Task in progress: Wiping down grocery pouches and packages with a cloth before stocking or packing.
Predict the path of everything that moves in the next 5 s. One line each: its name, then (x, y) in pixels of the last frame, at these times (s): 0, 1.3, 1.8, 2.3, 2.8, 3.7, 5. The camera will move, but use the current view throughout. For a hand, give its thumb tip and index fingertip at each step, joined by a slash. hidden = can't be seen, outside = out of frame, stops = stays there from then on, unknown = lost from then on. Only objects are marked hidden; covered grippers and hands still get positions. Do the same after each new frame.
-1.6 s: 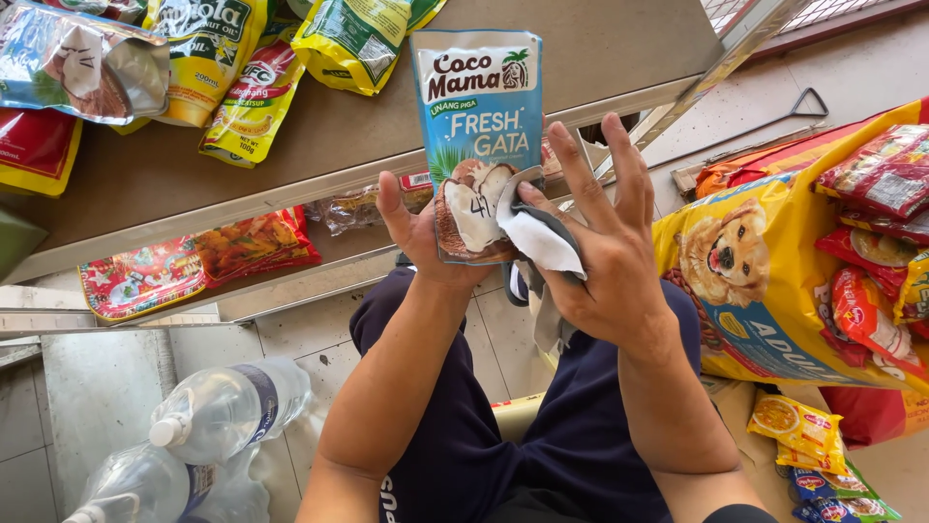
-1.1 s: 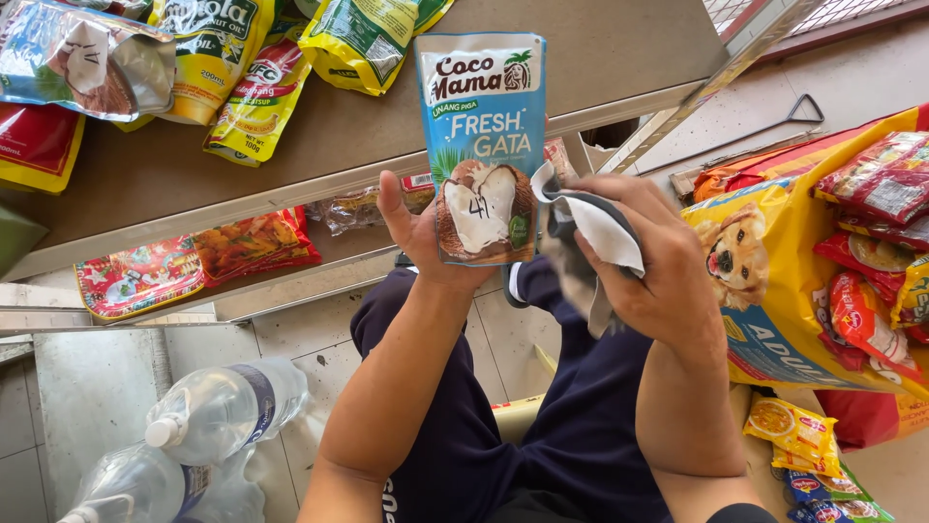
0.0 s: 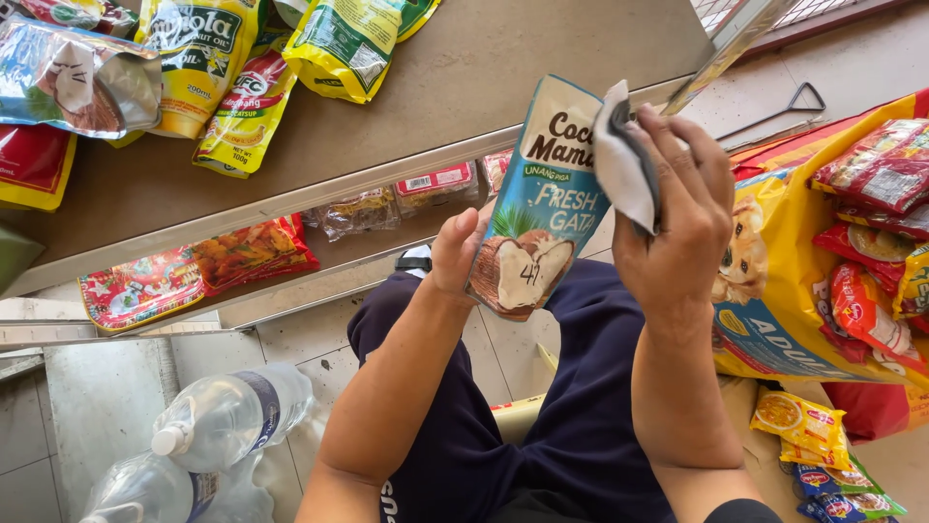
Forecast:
blue Coco Mama coconut milk pouch: (549, 196) (543, 162) (525, 171) (571, 186) (613, 170) (607, 165) (522, 150)
grey and white cloth: (627, 163) (542, 223) (554, 184) (595, 211) (699, 171) (699, 171) (523, 224)
left hand: (468, 217)/(546, 192) (447, 183)/(541, 156) (424, 173)/(530, 143) (558, 215)/(573, 153) (544, 211)/(546, 148) (534, 209)/(558, 154) (464, 195)/(499, 150)
right hand: (618, 174)/(630, 121) (510, 263)/(497, 215) (516, 228)/(534, 141) (547, 226)/(576, 137) (652, 164)/(639, 146) (661, 142)/(694, 139) (522, 289)/(503, 221)

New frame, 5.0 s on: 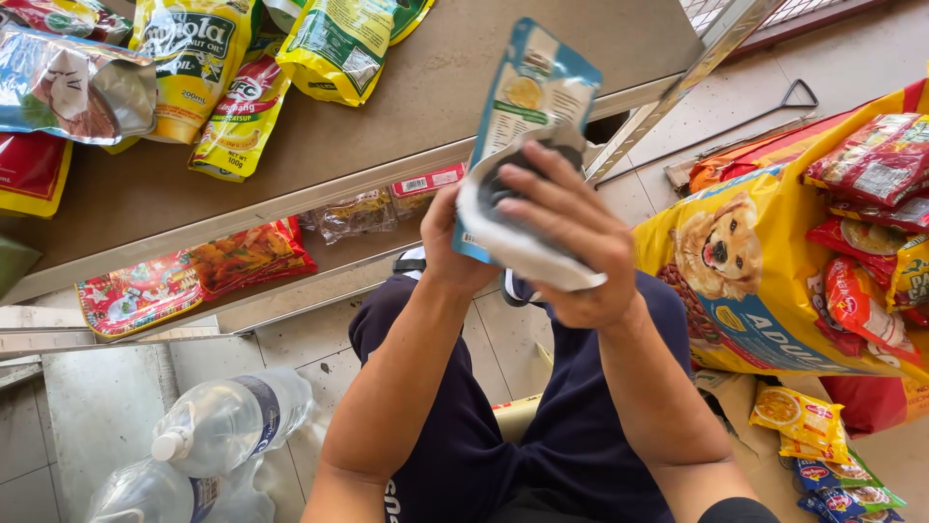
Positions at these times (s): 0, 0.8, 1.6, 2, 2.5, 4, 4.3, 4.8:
blue Coco Mama coconut milk pouch: (523, 141) (535, 152) (548, 198) (543, 195) (551, 165) (534, 175) (543, 196) (539, 177)
grey and white cloth: (525, 212) (516, 218) (589, 146) (568, 170) (528, 230) (537, 204) (573, 152) (543, 170)
left hand: (465, 187)/(500, 141) (469, 193)/(511, 175) (465, 185)/(532, 161) (428, 188)/(531, 170) (418, 177)/(528, 156) (401, 183)/(520, 155) (426, 197)/(540, 160) (422, 182)/(525, 138)
right hand: (525, 277)/(506, 210) (505, 265)/(487, 209) (557, 179)/(564, 116) (543, 216)/(526, 154) (534, 293)/(481, 241) (519, 249)/(502, 187) (544, 190)/(559, 118) (521, 215)/(514, 152)

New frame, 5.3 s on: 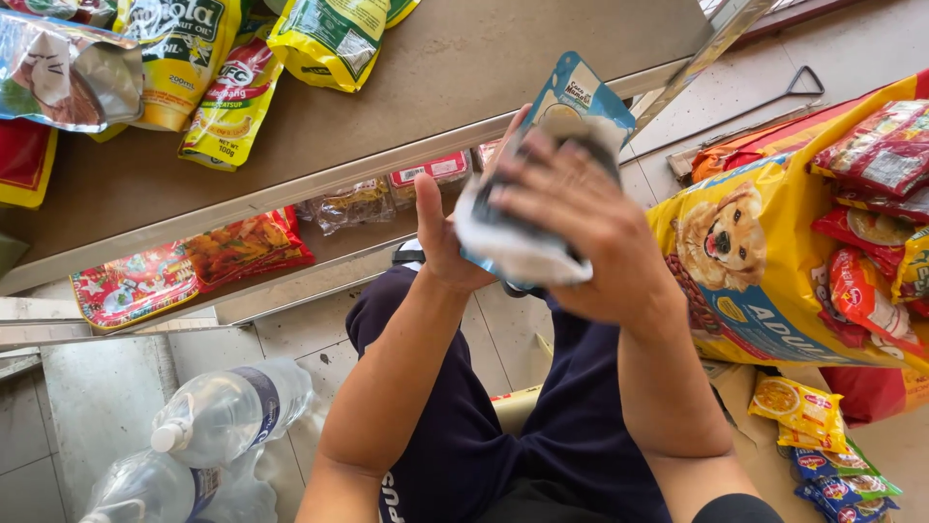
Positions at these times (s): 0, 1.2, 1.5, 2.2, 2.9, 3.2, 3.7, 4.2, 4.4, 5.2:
blue Coco Mama coconut milk pouch: (546, 167) (535, 177) (539, 175) (541, 206) (540, 200) (539, 178) (529, 175) (549, 184) (542, 168) (548, 216)
grey and white cloth: (525, 215) (547, 180) (541, 205) (578, 178) (578, 155) (513, 238) (513, 229) (658, 160) (523, 266) (603, 163)
left hand: (415, 185)/(527, 128) (419, 175)/(519, 134) (422, 179)/(528, 143) (433, 212)/(533, 169) (455, 220)/(531, 159) (442, 208)/(516, 117) (428, 189)/(500, 146) (412, 183)/(523, 137) (409, 179)/(521, 128) (436, 200)/(545, 159)
right hand: (515, 255)/(496, 190) (536, 233)/(507, 177) (537, 258)/(507, 216) (537, 212)/(539, 167) (556, 186)/(556, 123) (492, 285)/(458, 232) (497, 276)/(467, 218) (643, 160)/(649, 104) (512, 290)/(494, 233) (591, 171)/(580, 128)

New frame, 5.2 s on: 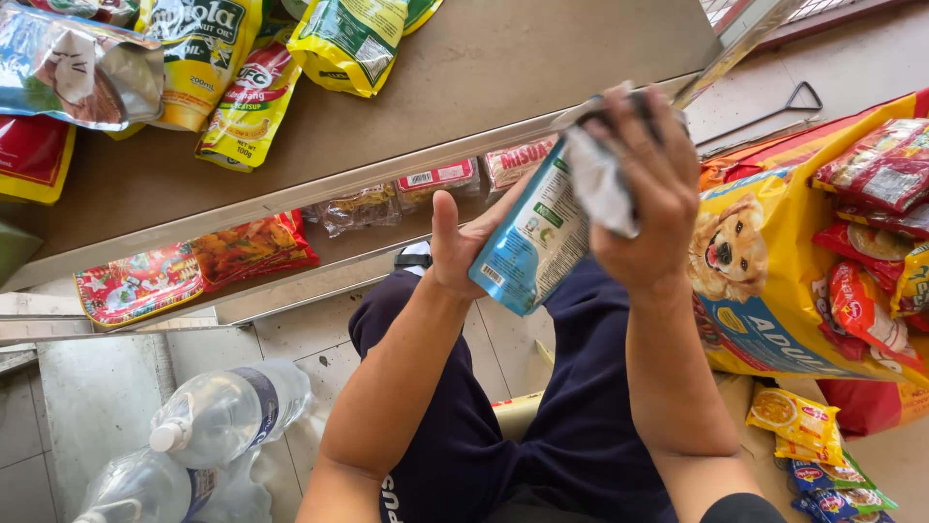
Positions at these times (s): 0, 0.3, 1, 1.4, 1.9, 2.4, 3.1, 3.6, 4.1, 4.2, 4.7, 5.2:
blue Coco Mama coconut milk pouch: (552, 218) (550, 192) (545, 163) (543, 191) (505, 169) (494, 157) (531, 186) (528, 196) (530, 216) (540, 215) (519, 169) (470, 159)
grey and white cloth: (610, 167) (644, 230) (525, 241) (680, 156) (499, 266) (516, 218) (636, 157) (558, 210) (567, 195) (606, 148) (557, 239) (527, 260)
left hand: (441, 200)/(549, 161) (430, 185)/(534, 147) (399, 174)/(523, 143) (415, 176)/(527, 144) (367, 179)/(489, 133) (347, 170)/(481, 128) (400, 183)/(509, 154) (426, 205)/(520, 154) (437, 215)/(526, 185) (444, 202)/(534, 160) (390, 165)/(500, 133) (347, 188)/(446, 138)
right hand: (597, 174)/(587, 131) (605, 230)/(612, 180) (511, 291)/(484, 240) (688, 144)/(688, 124) (487, 328)/(448, 287) (501, 265)/(475, 227) (634, 165)/(632, 109) (534, 233)/(519, 191) (538, 212)/(528, 167) (596, 156)/(594, 108) (552, 298)/(526, 221) (523, 322)/(485, 284)

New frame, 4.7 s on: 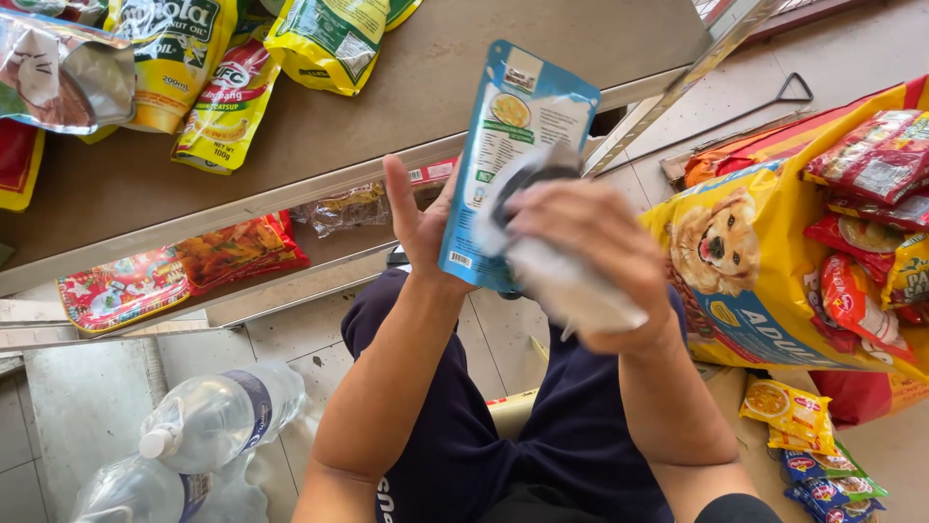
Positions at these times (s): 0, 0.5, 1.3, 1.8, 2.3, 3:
blue Coco Mama coconut milk pouch: (514, 169) (464, 160) (461, 161) (539, 195) stops
grey and white cloth: (552, 240) (522, 261) (535, 259) (670, 156) (553, 181) (650, 170)
left hand: (382, 167)/(494, 133) (340, 191)/(439, 138) (377, 191)/(450, 135) (483, 208)/(525, 169) (444, 205)/(522, 157) (435, 186)/(535, 161)
right hand: (547, 301)/(520, 222) (520, 325)/(480, 286) (504, 265)/(500, 251) (648, 156)/(655, 116) (518, 240)/(503, 189) (660, 174)/(680, 119)

